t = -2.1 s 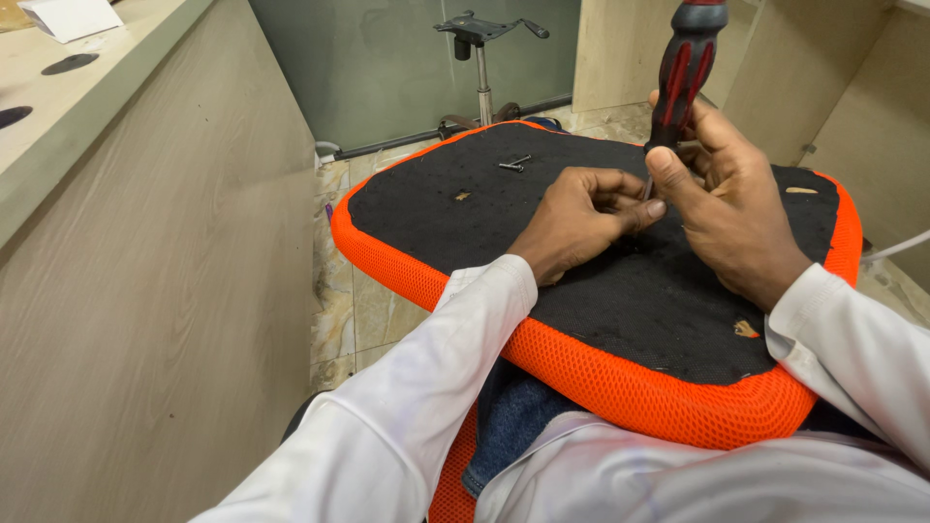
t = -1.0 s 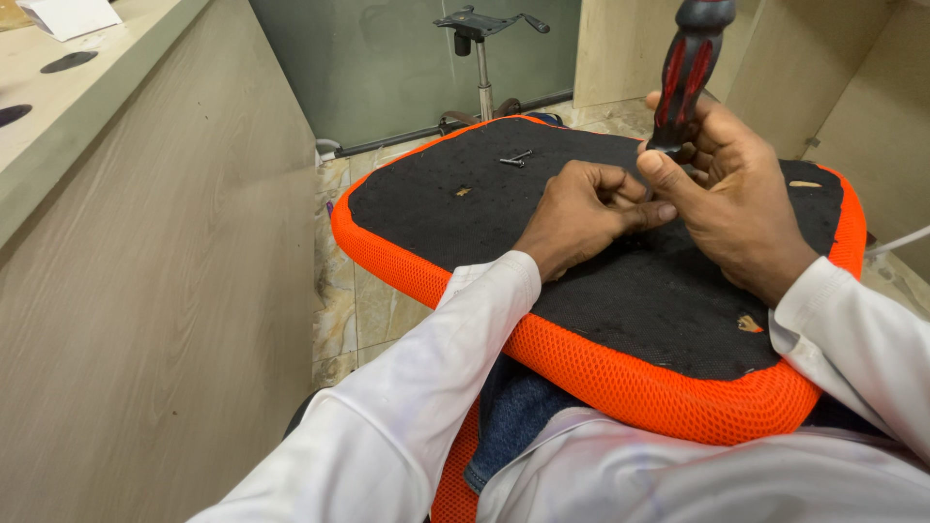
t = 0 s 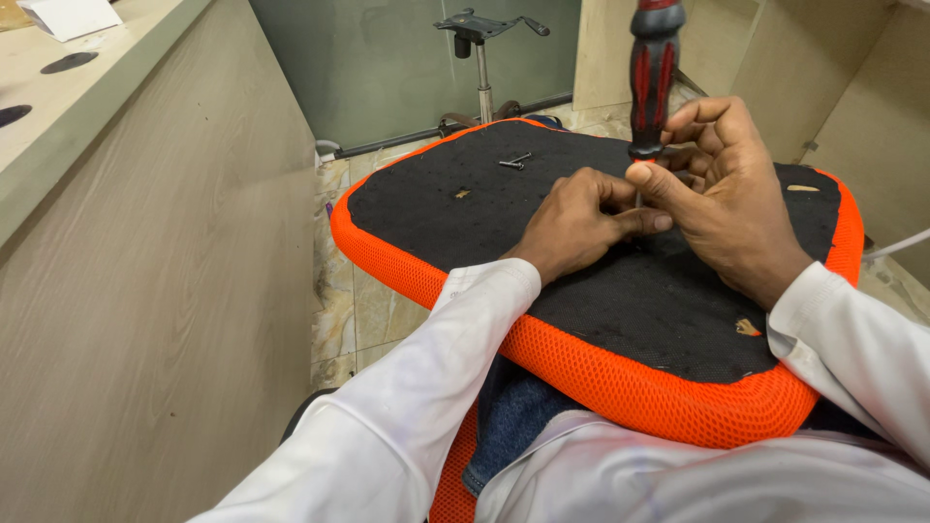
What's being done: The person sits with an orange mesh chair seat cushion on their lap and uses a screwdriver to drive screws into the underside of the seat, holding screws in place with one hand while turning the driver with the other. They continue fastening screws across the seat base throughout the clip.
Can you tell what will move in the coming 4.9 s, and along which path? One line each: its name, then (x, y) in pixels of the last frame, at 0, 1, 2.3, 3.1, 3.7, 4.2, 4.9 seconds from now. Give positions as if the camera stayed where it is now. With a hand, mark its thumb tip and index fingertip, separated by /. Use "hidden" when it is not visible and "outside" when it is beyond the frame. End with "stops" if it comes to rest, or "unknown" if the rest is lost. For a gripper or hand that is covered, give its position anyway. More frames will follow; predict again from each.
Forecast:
red and black screwdriver: (650, 106) (681, 101) (681, 109) (670, 105) (663, 104) (679, 103) (685, 112)
left hand: (671, 224)/(652, 222) (662, 212)/(652, 205) (664, 221)/(646, 216) (662, 210)/(650, 206) (664, 218)/(652, 220) (659, 225)/(632, 229) (665, 215)/(657, 210)
right hand: (637, 166)/(668, 124) (651, 151)/(675, 101) (634, 164)/(666, 98) (649, 152)/(664, 102) (659, 150)/(667, 105) (646, 158)/(669, 89) (639, 162)/(675, 110)

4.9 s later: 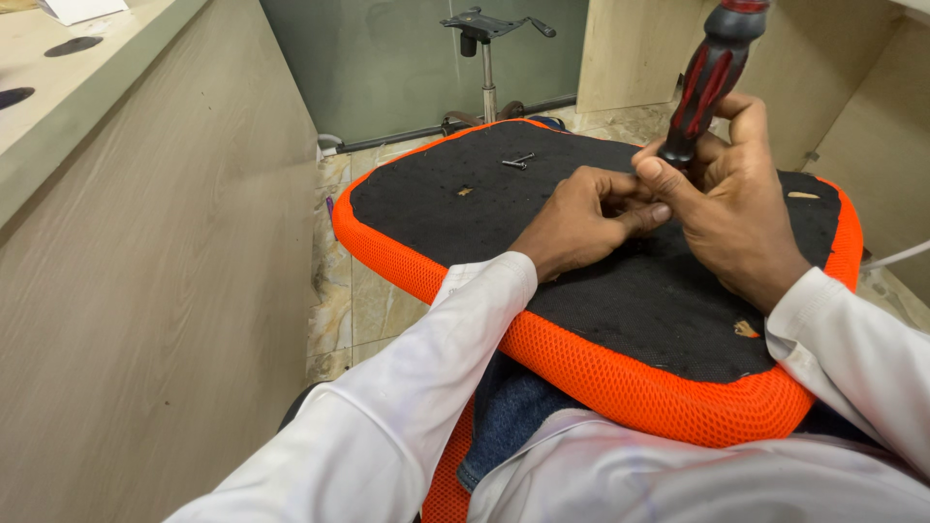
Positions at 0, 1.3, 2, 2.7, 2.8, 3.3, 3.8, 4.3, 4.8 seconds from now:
red and black screwdriver: (695, 113) (681, 106) (674, 108) (659, 108) (661, 108) (673, 109) (663, 110) (689, 112) (698, 110)
left hand: (672, 216)/(663, 210) (672, 206)/(669, 205) (669, 213)/(665, 204) (670, 207)/(644, 216) (674, 212)/(646, 219) (672, 213)/(656, 210) (666, 203)/(666, 200) (674, 220)/(644, 233) (673, 231)/(638, 242)
right hand: (647, 161)/(684, 110) (672, 149)/(694, 101) (667, 151)/(685, 100) (661, 158)/(668, 112) (654, 165)/(666, 112) (668, 154)/(679, 110) (678, 143)/(675, 106) (672, 145)/(647, 143) (695, 120)/(655, 162)

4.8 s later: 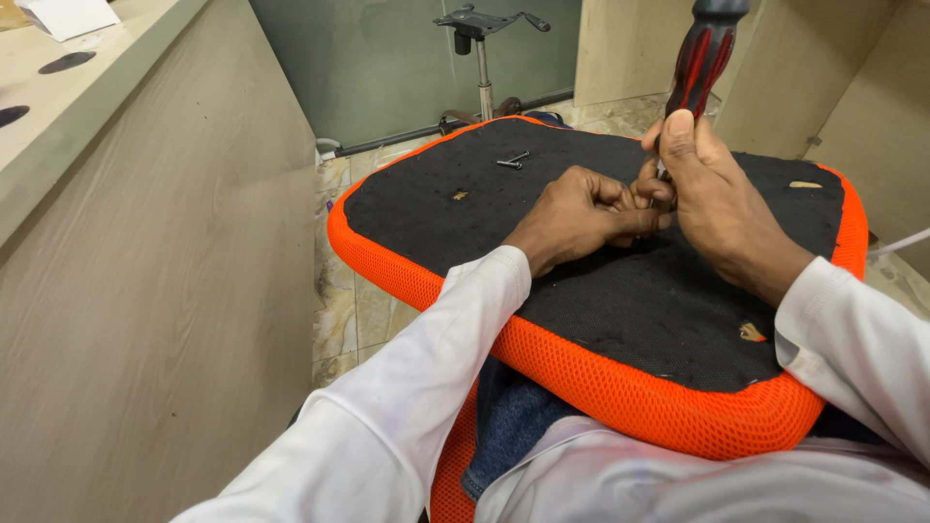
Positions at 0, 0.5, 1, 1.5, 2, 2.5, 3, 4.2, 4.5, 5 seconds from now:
red and black screwdriver: (687, 102) (675, 101) (680, 96) (659, 101) (659, 99) (659, 97) (655, 96) (647, 94) (666, 106) (644, 97)
left hand: (666, 225)/(631, 237) (651, 224)/(636, 235) (654, 216)/(646, 201) (652, 215)/(650, 213) (650, 211)/(657, 207) (655, 213)/(647, 205) (656, 212)/(647, 203) (652, 203)/(659, 203) (658, 225)/(623, 223) (658, 205)/(654, 209)
right hand: (685, 112)/(646, 156) (664, 108)/(639, 157) (654, 127)/(649, 123) (633, 152)/(645, 130) (647, 136)/(656, 109) (635, 144)/(661, 96) (639, 152)/(661, 91) (647, 143)/(663, 84) (626, 156)/(649, 95) (649, 137)/(665, 100)

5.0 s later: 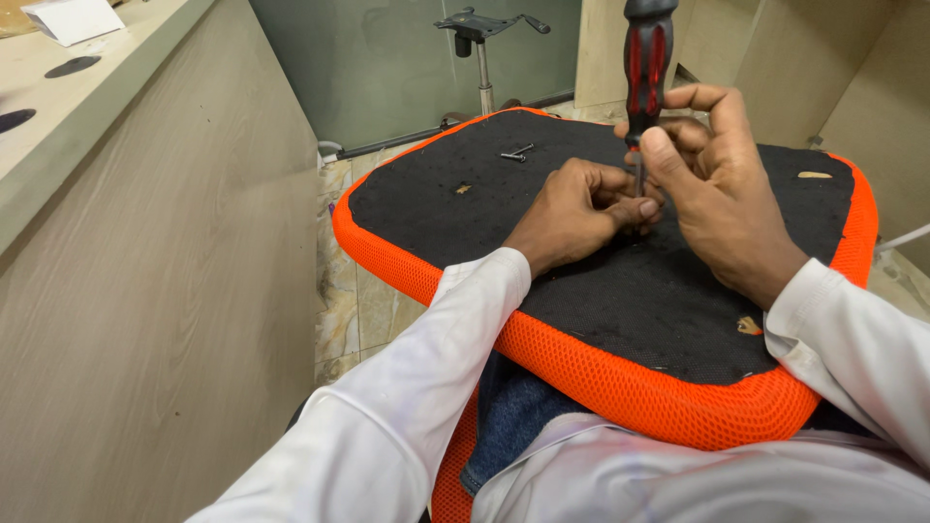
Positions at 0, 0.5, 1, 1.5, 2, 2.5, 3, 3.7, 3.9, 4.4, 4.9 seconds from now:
red and black screwdriver: (644, 99) (664, 98) (655, 99) (664, 101) (681, 98) (675, 98) (640, 101) (673, 98) stops
left hand: (659, 206)/(656, 211) (660, 212)/(662, 199) (659, 211)/(651, 212) (656, 224)/(633, 222) (659, 222)/(633, 222) (656, 215)/(642, 208) (658, 210)/(644, 207) (657, 218)/(635, 217) (667, 206)/(668, 192) (657, 212)/(648, 208) (657, 215)/(638, 208)
right hand: (649, 139)/(665, 101) (642, 153)/(669, 93) (654, 138)/(656, 93) (641, 149)/(667, 94) (647, 142)/(686, 83) (644, 148)/(681, 76) (633, 159)/(639, 99) (654, 143)/(678, 91) (664, 131)/(659, 94) (650, 140)/(666, 88) (652, 138)/(681, 87)

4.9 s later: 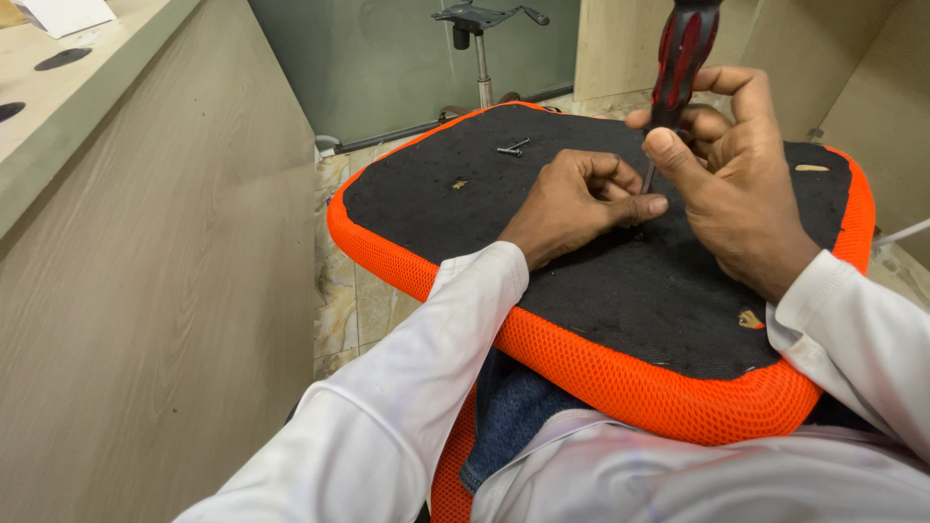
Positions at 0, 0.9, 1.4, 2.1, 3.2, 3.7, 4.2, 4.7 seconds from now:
red and black screwdriver: (671, 90) (643, 96) (643, 98) (661, 91) (657, 97) (635, 100) (654, 96) (661, 92)
left hand: (657, 210)/(638, 204) (661, 207)/(650, 201) (661, 201)/(662, 196) (655, 203)/(656, 189) (652, 209)/(641, 202) (662, 207)/(659, 195) (659, 199)/(667, 191) (658, 198)/(657, 192)
right hand: (653, 132)/(683, 81) (640, 153)/(636, 101) (656, 129)/(628, 111) (657, 131)/(658, 82) (640, 140)/(649, 78) (650, 141)/(651, 96) (653, 138)/(663, 78) (642, 139)/(671, 63)

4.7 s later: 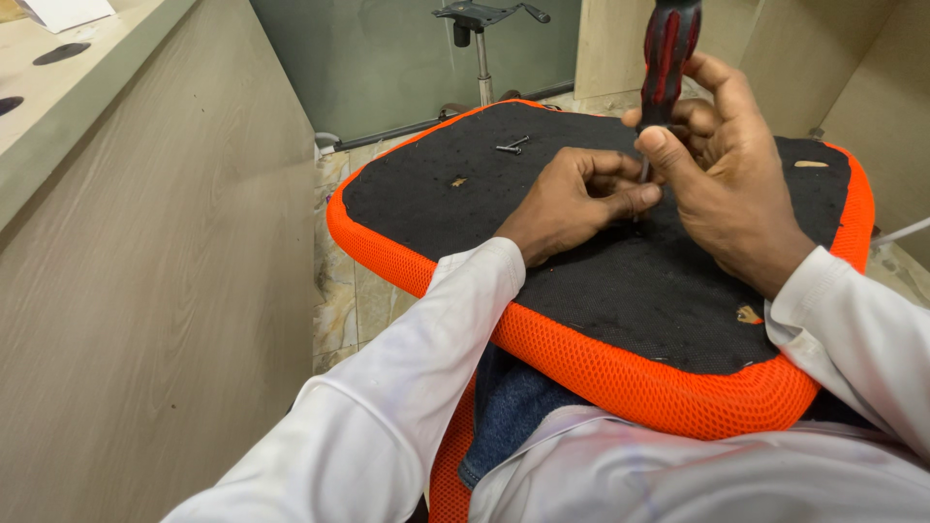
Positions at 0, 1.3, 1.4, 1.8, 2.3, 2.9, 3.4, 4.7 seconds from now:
red and black screwdriver: (660, 87) (660, 94) (659, 89) (648, 94) (641, 95) (640, 88) (663, 89) (668, 89)
left hand: (657, 194)/(656, 188) (655, 199)/(656, 188) (652, 197)/(662, 186) (652, 205)/(643, 199) (651, 211)/(643, 208) (654, 205)/(647, 204) (658, 189)/(670, 191) (657, 195)/(663, 181)
right hand: (640, 134)/(669, 58) (637, 148)/(647, 75) (644, 150)/(655, 73) (640, 156)/(663, 80) (618, 166)/(632, 100) (624, 162)/(640, 109) (648, 145)/(642, 97) (656, 130)/(680, 75)

